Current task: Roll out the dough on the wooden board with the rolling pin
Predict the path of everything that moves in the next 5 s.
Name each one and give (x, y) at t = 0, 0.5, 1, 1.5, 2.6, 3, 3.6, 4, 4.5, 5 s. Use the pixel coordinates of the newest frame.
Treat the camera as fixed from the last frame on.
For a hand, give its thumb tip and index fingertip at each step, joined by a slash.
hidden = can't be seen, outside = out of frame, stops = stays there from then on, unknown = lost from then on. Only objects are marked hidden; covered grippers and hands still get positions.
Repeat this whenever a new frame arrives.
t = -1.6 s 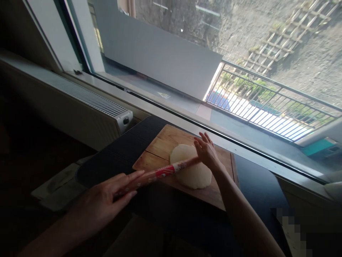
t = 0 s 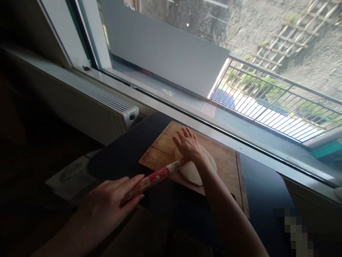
wooden rolling pin with red and white label: (156, 178) (171, 186) (176, 196) (167, 173) (178, 199) (168, 168) (160, 150) (173, 159) (221, 169) (216, 175)
left hand: (140, 196)/(144, 177) (156, 199)/(161, 183) (153, 214)/(165, 193) (151, 191)/(153, 174) (153, 221)/(162, 197) (151, 178)/(152, 165) (136, 153)/(143, 143) (156, 149)/(163, 149) (217, 153)/(211, 149) (213, 157)/(208, 148)
right hand: (176, 139)/(177, 134) (188, 160)/(189, 151) (204, 185)/(201, 167) (185, 135)/(186, 131) (212, 182)/(208, 167) (187, 135)/(187, 131) (184, 139)/(184, 137) (198, 182)/(196, 165) (240, 189)/(238, 177) (248, 196)/(240, 185)

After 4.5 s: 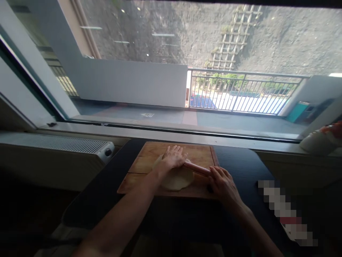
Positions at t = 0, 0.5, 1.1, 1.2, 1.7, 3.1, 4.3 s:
wooden rolling pin with red and white label: (194, 168) (191, 175) (190, 173) (191, 170) (189, 178) (191, 178) (193, 180)
left hand: (187, 156)/(184, 153) (184, 160)/(181, 154) (181, 169)/(177, 160) (185, 157)/(181, 151) (178, 181)/(175, 168) (183, 171)/(178, 159) (184, 176)/(178, 162)
right hand: (213, 179)/(209, 168) (219, 182)/(214, 175) (216, 172)/(212, 168) (215, 168)/(211, 168) (215, 180)/(213, 168) (215, 180)/(214, 171) (214, 183)/(213, 170)

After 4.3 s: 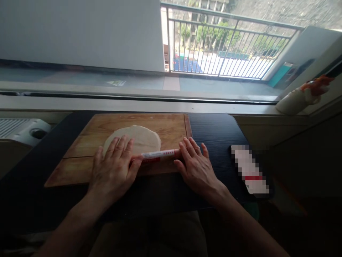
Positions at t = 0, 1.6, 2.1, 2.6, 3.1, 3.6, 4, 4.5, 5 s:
wooden rolling pin with red and white label: (152, 156) (147, 136) (148, 140) (150, 157) (123, 149) (101, 154) (120, 165) (108, 158) (103, 156)
left hand: (139, 154)/(133, 137) (139, 119)/(128, 116) (141, 125)/(134, 118) (136, 163)/(136, 146) (109, 166)/(111, 151) (82, 182)/(79, 165) (107, 196)/(106, 173) (91, 189)/(87, 169) (83, 187)/(78, 169)
right hand: (176, 157)/(179, 141) (171, 121)/(175, 121) (173, 128)/(176, 123) (176, 155)/(176, 138) (120, 117)/(125, 109) (80, 125)/(93, 116) (123, 147)/(126, 137) (99, 133)/(107, 130) (91, 129)/(102, 123)

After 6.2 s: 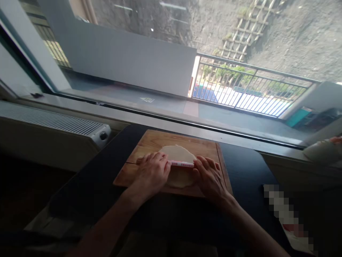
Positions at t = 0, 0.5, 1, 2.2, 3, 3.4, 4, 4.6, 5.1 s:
wooden rolling pin with red and white label: (177, 163) (177, 160) (182, 152) (182, 155) (182, 154) (181, 162) (182, 158) (142, 164) (144, 171)
left hand: (169, 163)/(170, 156) (182, 155)/(178, 144) (189, 139)/(183, 137) (184, 145)/(180, 136) (184, 143)/(178, 136) (183, 158)/(179, 147) (184, 151)/(181, 144) (131, 174)/(131, 166) (134, 181)/(139, 167)
right hand: (194, 169)/(191, 161) (201, 163)/(200, 157) (202, 148)/(201, 150) (199, 156)/(200, 148) (198, 150)/(200, 145) (200, 167)/(201, 154) (199, 157)/(200, 150) (160, 144)/(162, 144) (160, 150)/(162, 142)

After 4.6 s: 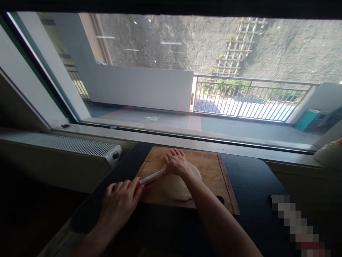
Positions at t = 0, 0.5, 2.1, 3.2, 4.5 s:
wooden rolling pin with red and white label: (150, 179) (151, 186) (143, 196) (159, 201) (197, 189)
left hand: (141, 189)/(140, 181) (143, 195)/(147, 182) (127, 220)/(133, 201) (143, 235)/(149, 207) (188, 162)/(187, 156)
right hand: (165, 159)/(166, 159) (165, 165)/(167, 158) (146, 162)/(150, 156) (174, 178)/(174, 167) (217, 208)/(211, 192)

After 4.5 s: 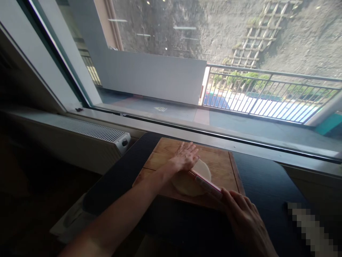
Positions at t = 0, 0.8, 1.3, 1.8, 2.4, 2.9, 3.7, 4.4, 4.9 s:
wooden rolling pin with red and white label: (206, 185) (202, 196) (212, 195) (202, 202) (195, 205) (206, 202) (205, 199) (203, 179) (181, 166)
left hand: (199, 155)/(197, 149) (196, 163)/(193, 154) unknown
right hand: (228, 207)/(222, 190) (221, 225)/(211, 203) (237, 232)/(234, 207) (228, 242)/(224, 217) unknown

